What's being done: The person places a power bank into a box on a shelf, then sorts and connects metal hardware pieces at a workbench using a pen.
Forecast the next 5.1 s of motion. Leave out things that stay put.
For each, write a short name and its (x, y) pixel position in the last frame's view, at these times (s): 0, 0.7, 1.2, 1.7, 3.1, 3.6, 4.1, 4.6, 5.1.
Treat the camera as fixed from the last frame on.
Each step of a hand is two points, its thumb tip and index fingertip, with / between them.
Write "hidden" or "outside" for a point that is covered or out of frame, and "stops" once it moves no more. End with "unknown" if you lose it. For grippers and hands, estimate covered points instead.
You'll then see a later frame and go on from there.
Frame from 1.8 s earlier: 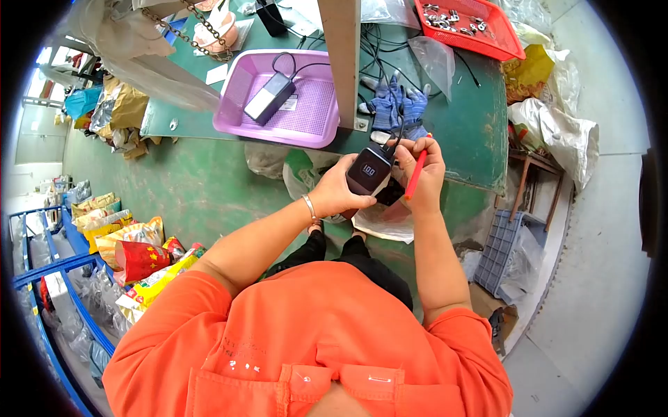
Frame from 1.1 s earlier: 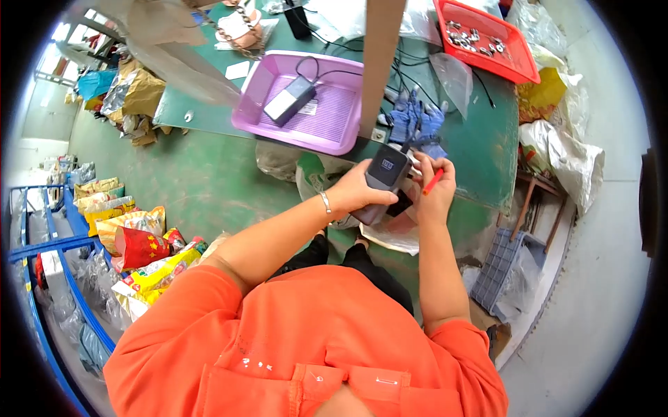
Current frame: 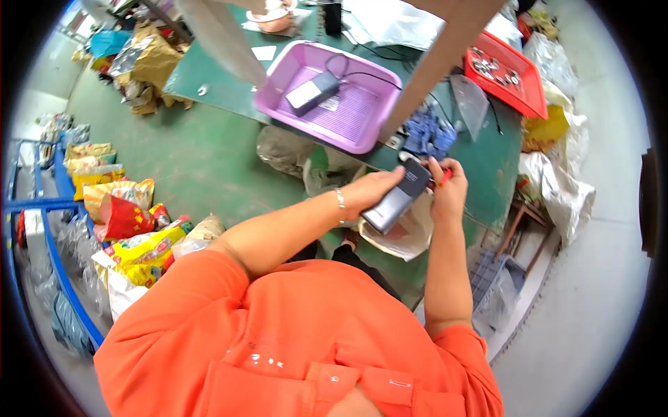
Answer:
dark gray power bank with sticker: (397, 196) (392, 185) (412, 186) (397, 199) (332, 205) (241, 214) (111, 223) (91, 261) (70, 209)
red pen: (446, 177) (435, 191) (435, 216) (427, 187) (451, 149) (437, 215) (288, 210) hidden hidden
left hand: (403, 168)/(409, 190) (382, 152)/(413, 182) (406, 172)/(424, 178) (414, 215)/(409, 189) (320, 203)/(360, 185) (202, 215)/(280, 159) (96, 231)/(112, 193) (85, 270)/(88, 247) (65, 219)/(70, 198)
right hand: (431, 159)/(439, 165) (434, 166)/(441, 169) (420, 200)/(440, 199) (418, 169)/(433, 177) (441, 143)/(456, 147) (416, 190)/(408, 198) (260, 198)/(266, 204) (204, 201)/(209, 193) (147, 139)/(158, 129)

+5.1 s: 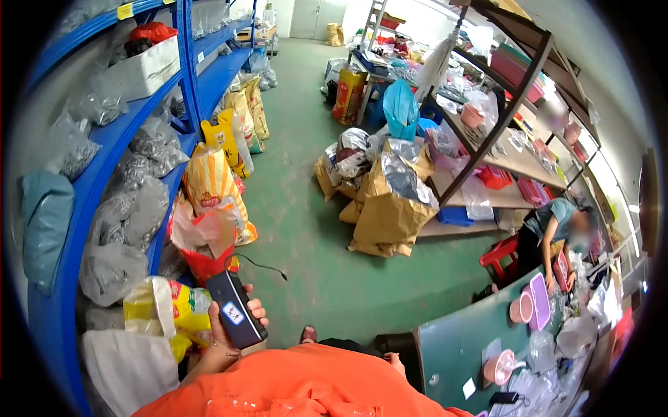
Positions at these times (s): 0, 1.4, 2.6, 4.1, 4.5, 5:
dark gray power bank with sticker: (236, 310) (279, 75) (357, 44) (402, 53) (392, 43) (382, 42)
red pen: hidden (368, 105) (380, 71) (423, 51) (412, 26) (408, 22)
left hand: (209, 302)/(248, 288) (273, 69)/(282, 75) (354, 40)/(364, 47) (401, 52)/(402, 55) (392, 43)/(392, 45) (384, 42)/(381, 43)
right hand: (376, 359)/(385, 356) (356, 101)/(354, 106) (378, 71)/(376, 73) (421, 49)/(421, 48) (410, 25)/(410, 21) (408, 20)/(408, 19)

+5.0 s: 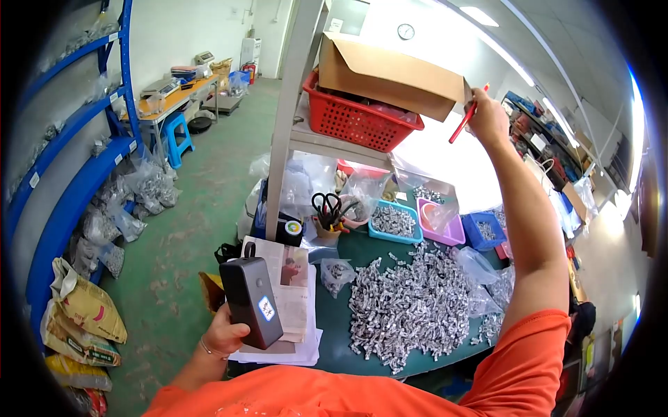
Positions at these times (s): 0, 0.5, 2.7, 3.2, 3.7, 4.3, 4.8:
dark gray power bank with sticker: (252, 302) (376, 161) hidden hidden hidden hidden hidden
red pen: (468, 116) (492, 52) hidden hidden (585, 269) hidden hidden
cardboard box with lid: (388, 78) (385, 67) hidden hidden hidden (357, 91) (357, 91)
left hand: (248, 332)/(255, 291) (366, 167)/(379, 147) unknown
right hand: (471, 102)/(472, 93) (493, 19)/(492, 13) unknown

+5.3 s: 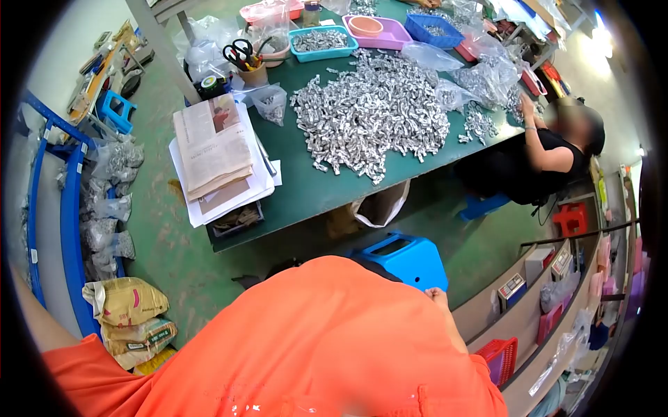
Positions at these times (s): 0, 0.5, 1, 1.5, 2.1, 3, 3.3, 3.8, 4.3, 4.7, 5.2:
red pen: hidden hidden hidden hidden (459, 141) (413, 58) (459, 82) (441, 65) (466, 46) (427, 53) (405, 60)
open clear plastic bag of parts: (431, 57) (431, 57) (431, 57) (431, 57) (431, 57) (430, 56) (429, 73) (418, 69) (440, 54) (433, 56) (433, 56)
left hand: (234, 196)/(221, 173) (235, 219)/(226, 200) (230, 212)/(222, 193) (217, 136)/(198, 81) outside (371, 106)/(361, 94) stops
right hand: (426, 289)/(425, 292) (393, 318)/(395, 323) (412, 324)/(409, 329) (430, 271)/(428, 278) (446, 129)/(447, 133) (414, 53)/(411, 48) (455, 80)/(456, 78) (438, 57)/(440, 55) (460, 42)/(463, 41) (417, 52)/(412, 43) (402, 55)/(407, 50)

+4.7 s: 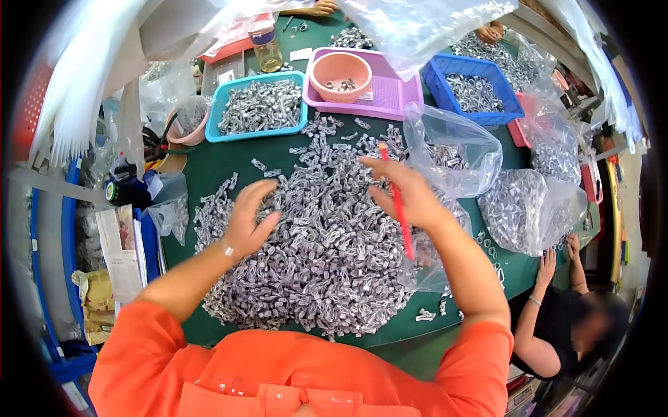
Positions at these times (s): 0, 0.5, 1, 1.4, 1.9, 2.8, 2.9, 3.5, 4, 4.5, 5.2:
red pen: (397, 201) (390, 155) (397, 159) (367, 187) (258, 261) (398, 187) (391, 191) (378, 165) (356, 181) (353, 181) (299, 230)
pile of silver metal pieces: (311, 245) (323, 234) (325, 244) (316, 248) (315, 244) (311, 244) stops
left hand: (276, 214)/(274, 186) (380, 127)/(378, 115) (372, 136)/(372, 144) (363, 161)/(364, 171) (290, 213)/(292, 218) (342, 131)/(334, 110) (342, 134)/(336, 117) (328, 155)/(332, 156) (335, 174)/(330, 167) (321, 187)/(322, 174) (283, 213)/(298, 205)
right hand: (374, 195)/(371, 166) (387, 145)/(402, 133) (381, 148)/(383, 150) (352, 174)/(359, 172) (251, 245)/(255, 234) (386, 169)/(386, 167) (384, 172)/(390, 165) (366, 159)/(368, 161) (350, 171)/(357, 170) (347, 173)/(356, 173) (300, 212)/(308, 208)

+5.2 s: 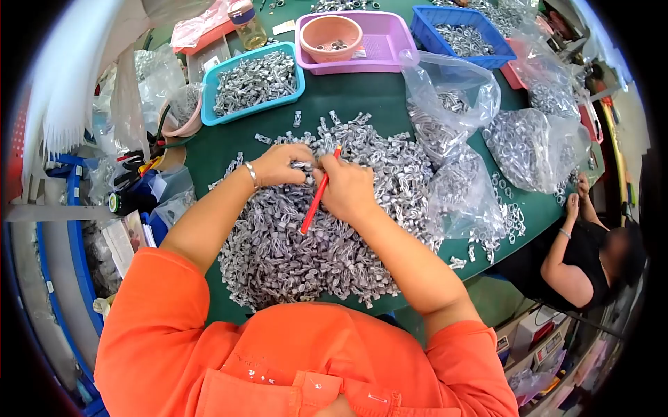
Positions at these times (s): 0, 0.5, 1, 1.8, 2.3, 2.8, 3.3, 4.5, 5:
red pen: (320, 191) (283, 260) (363, 256) (419, 155) (394, 318) (351, 353) (340, 325) (379, 236) (335, 273)
curved silver metal piece: hidden hidden hidden hidden (330, 293) (308, 322) (297, 299) (357, 214) (312, 258)
left hand: (299, 179)/(313, 167) (275, 225)/(274, 210) (261, 251)/(254, 235) (257, 253)/(245, 229) (258, 258)/(253, 245) stops
right hand: (318, 172)/(325, 167) (279, 241)/(277, 219) (351, 226)/(355, 230) (409, 145)/(420, 148) (354, 292)/(375, 292) (318, 329)/(341, 330) (312, 304)/(333, 301) (365, 210)/(377, 210) (322, 254)/(332, 259)

